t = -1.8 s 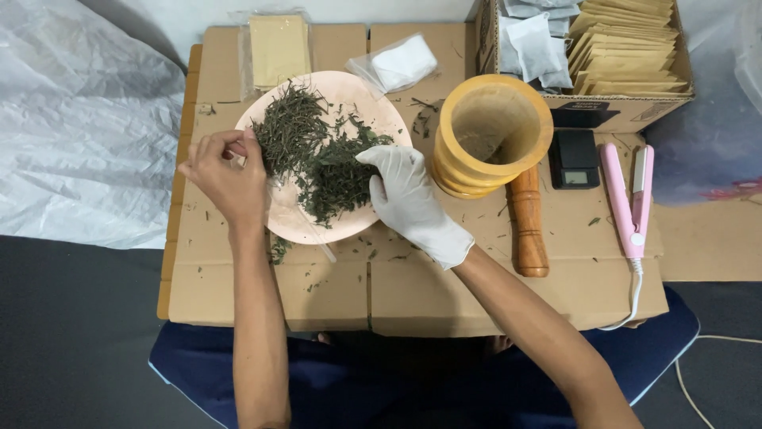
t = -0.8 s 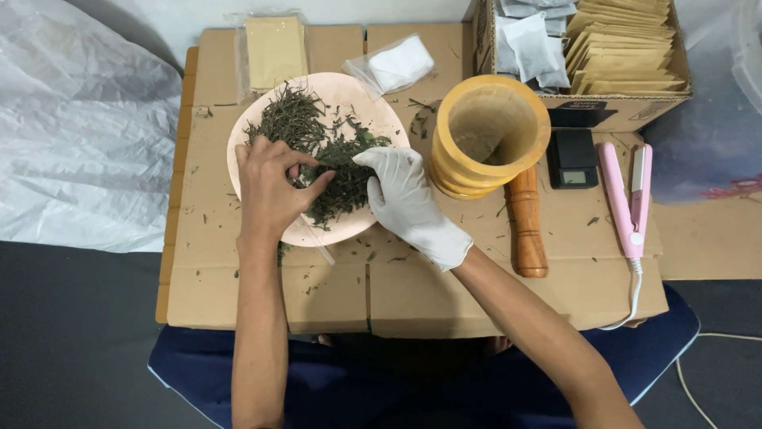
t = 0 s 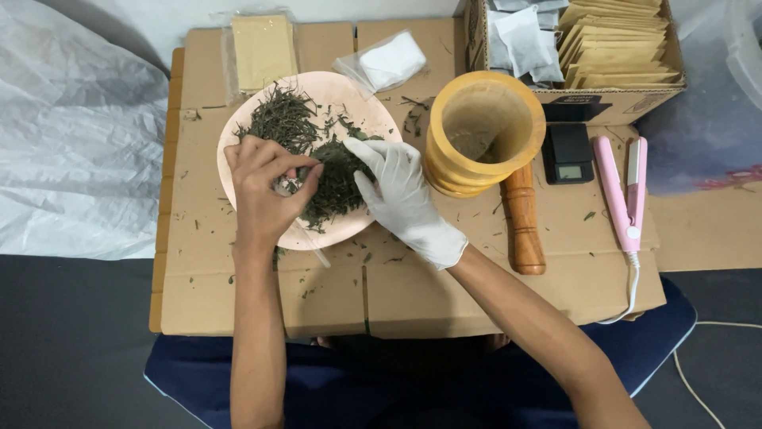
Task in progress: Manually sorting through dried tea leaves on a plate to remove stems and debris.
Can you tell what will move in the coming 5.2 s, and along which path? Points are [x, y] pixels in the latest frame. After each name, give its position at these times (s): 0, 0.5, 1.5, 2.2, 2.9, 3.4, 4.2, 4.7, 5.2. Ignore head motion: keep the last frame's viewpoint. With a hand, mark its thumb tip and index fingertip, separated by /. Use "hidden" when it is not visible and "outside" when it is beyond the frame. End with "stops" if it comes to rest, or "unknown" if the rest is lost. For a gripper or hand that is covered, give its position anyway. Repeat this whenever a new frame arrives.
thin dried tea stem: hidden [340, 166] [240, 129] [240, 130] hidden hidden hidden hidden hidden
left hand: [321, 167]/[316, 164] [328, 167]/[327, 160] [235, 134]/[230, 131] [235, 140]/[233, 137] [227, 138]/[224, 139] [242, 137]/[242, 138] [319, 170]/[316, 168] [346, 181]/[343, 174] [353, 185]/[349, 177]
right hand: [357, 174]/[346, 139] [350, 172]/[349, 162] [352, 173]/[349, 146] [359, 170]/[354, 143] [361, 172]/[353, 146] [373, 169]/[355, 141] [364, 175]/[348, 148] [350, 180]/[348, 172] [354, 178]/[350, 176]

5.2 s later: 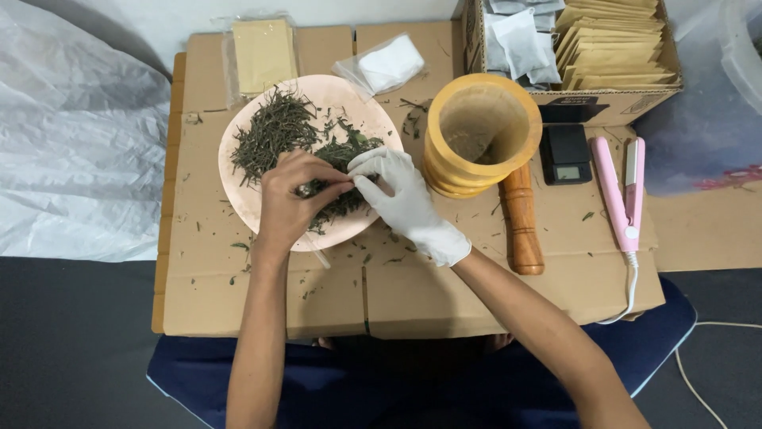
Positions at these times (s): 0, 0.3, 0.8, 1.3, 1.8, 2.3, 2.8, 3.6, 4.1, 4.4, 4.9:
left hand: [352, 187]/[348, 179] [352, 186]/[348, 177] [272, 144]/[270, 147] [229, 145]/[226, 147] [235, 133]/[230, 137] [339, 173]/[336, 174] [284, 149]/[279, 151] [330, 165]/[312, 157] [350, 171]/[343, 171] [343, 164]/[337, 165] [329, 161]/[322, 162]
right hand: [353, 180]/[349, 178] [353, 174]/[351, 171] [374, 159]/[359, 152] [350, 198]/[350, 189] [347, 180]/[354, 177] [348, 177]/[348, 170] [356, 173]/[354, 168] [358, 171]/[356, 162] [362, 165]/[355, 158] [358, 170]/[356, 160] [355, 173]/[349, 147]

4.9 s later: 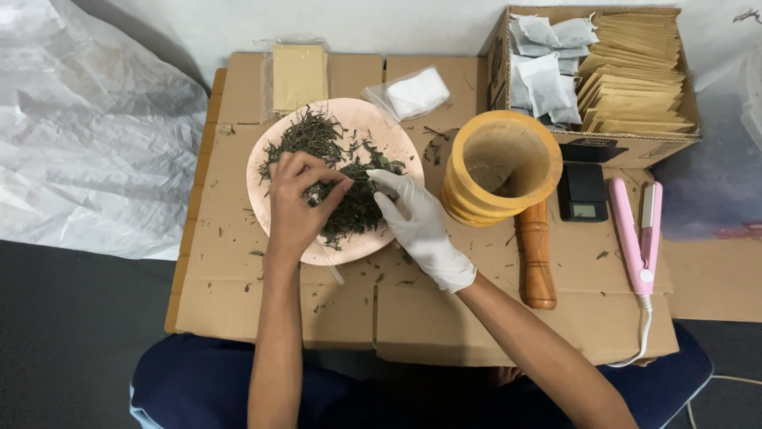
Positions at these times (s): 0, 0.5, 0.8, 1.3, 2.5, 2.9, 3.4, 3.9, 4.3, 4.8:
left hand: [353, 182]/[346, 183] [346, 181]/[340, 183] [334, 174]/[329, 176] [307, 162]/[305, 163] [283, 157]/[285, 155] [366, 208]/[362, 184] [362, 202]/[356, 195] [354, 190]/[351, 189] [350, 189]/[344, 186] [354, 193]/[348, 189]

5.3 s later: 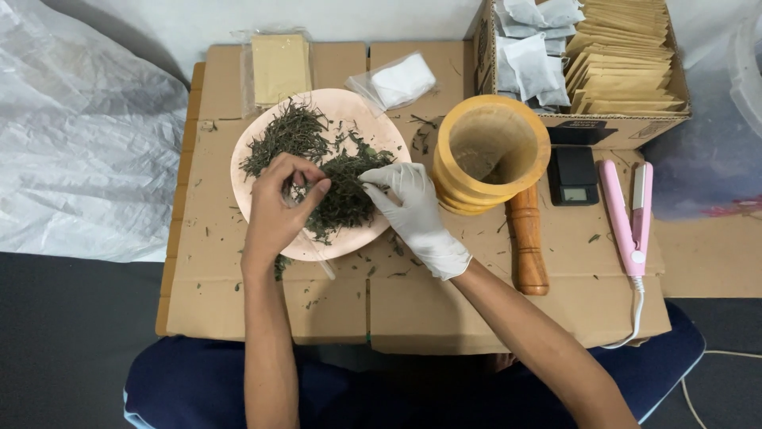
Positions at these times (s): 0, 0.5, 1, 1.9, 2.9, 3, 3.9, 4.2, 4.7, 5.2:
left hand: [331, 183]/[324, 177] [345, 184]/[341, 182] [329, 184]/[328, 182] [328, 181]/[325, 182] [333, 176]/[329, 181] [333, 174]/[329, 179] [347, 193]/[343, 182] [308, 165]/[307, 165] [252, 155]/[244, 151] [251, 154]/[248, 149]
right hand: [360, 188]/[361, 176] [356, 184]/[356, 173] [363, 180]/[360, 171] [365, 173]/[365, 165] [367, 176]/[365, 167] [366, 176]/[365, 168] [359, 183]/[356, 174] [363, 178]/[361, 176] [365, 194]/[348, 181] [360, 205]/[355, 187]

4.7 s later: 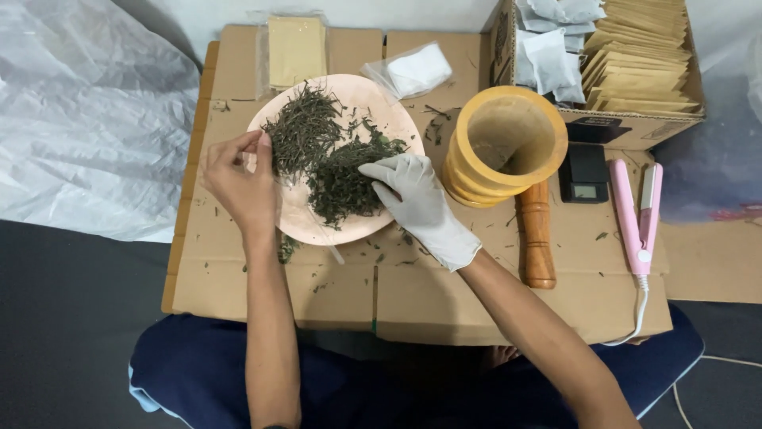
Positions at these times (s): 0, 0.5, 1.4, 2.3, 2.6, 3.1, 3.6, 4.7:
thin dried tea stem: hidden hidden [362, 165] [368, 170] [364, 168] [308, 135] hidden hidden
left hand: [268, 138]/[260, 133] [268, 136]/[266, 130] [356, 164]/[355, 162] [364, 175]/[364, 169] [358, 170]/[358, 168] [302, 135]/[300, 134] [256, 131]/[254, 127] [371, 183]/[365, 174]
right hand: [377, 184]/[360, 169] [371, 194]/[367, 176] [371, 174]/[368, 158] [365, 177]/[364, 164] [363, 181]/[363, 162] [360, 185]/[360, 141] [365, 192]/[352, 160] [376, 173]/[378, 151]

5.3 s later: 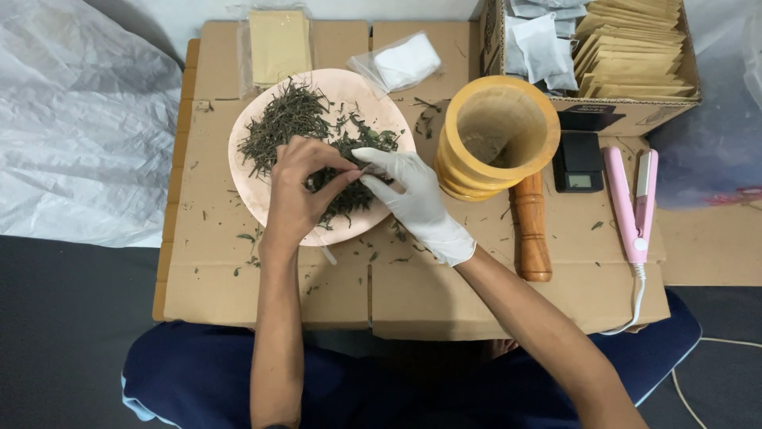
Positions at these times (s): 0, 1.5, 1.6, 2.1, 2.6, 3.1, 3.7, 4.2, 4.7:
thin dried tea stem: hidden [360, 168] [361, 167] [366, 169] [357, 164] [266, 125] hidden hidden hidden
left hand: [357, 173]/[352, 169] [259, 136]/[254, 139] [259, 139]/[251, 137] [362, 172]/[356, 166] [350, 166]/[348, 163] [263, 128]/[257, 125] [274, 135]/[273, 134] [341, 172]/[338, 167] [341, 159]/[339, 158]
right hand: [361, 179]/[362, 151] [358, 171]/[359, 159] [358, 170]/[360, 157] [356, 171]/[358, 160] [356, 176]/[357, 155] [371, 163]/[368, 141] [364, 178]/[354, 152] [359, 194]/[348, 160] [363, 174]/[353, 156]

